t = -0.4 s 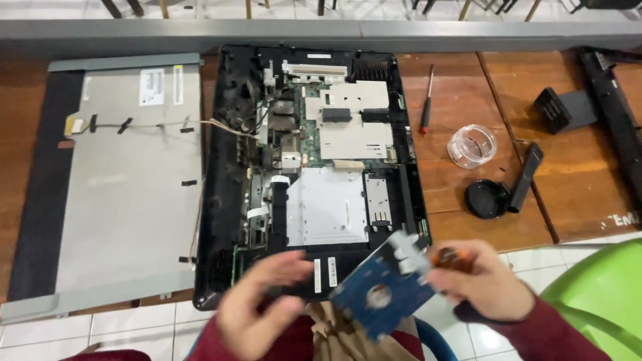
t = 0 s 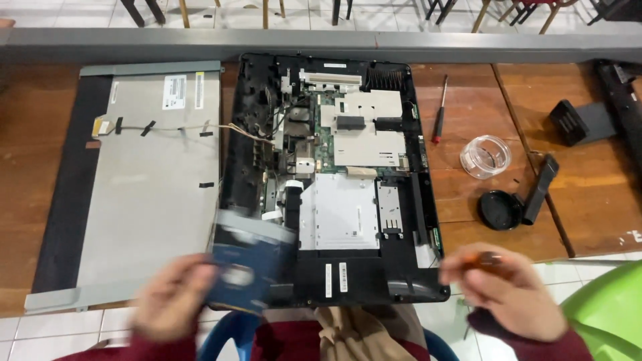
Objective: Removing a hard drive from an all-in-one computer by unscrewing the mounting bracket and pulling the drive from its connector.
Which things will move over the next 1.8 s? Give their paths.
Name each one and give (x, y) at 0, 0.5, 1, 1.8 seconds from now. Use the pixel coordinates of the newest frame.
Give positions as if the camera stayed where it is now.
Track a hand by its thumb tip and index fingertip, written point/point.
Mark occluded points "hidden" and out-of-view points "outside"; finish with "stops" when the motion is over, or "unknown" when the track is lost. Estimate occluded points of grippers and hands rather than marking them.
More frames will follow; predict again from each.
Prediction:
hard drive with metal bracket: (248, 261) (120, 234) (178, 264) (102, 220)
orange-handled screwdriver: (481, 266) (571, 298) outside (640, 330)
left hand: (219, 279)/(219, 266) (99, 244)/(93, 245) (157, 262)/(166, 234) (64, 210)/(69, 211)

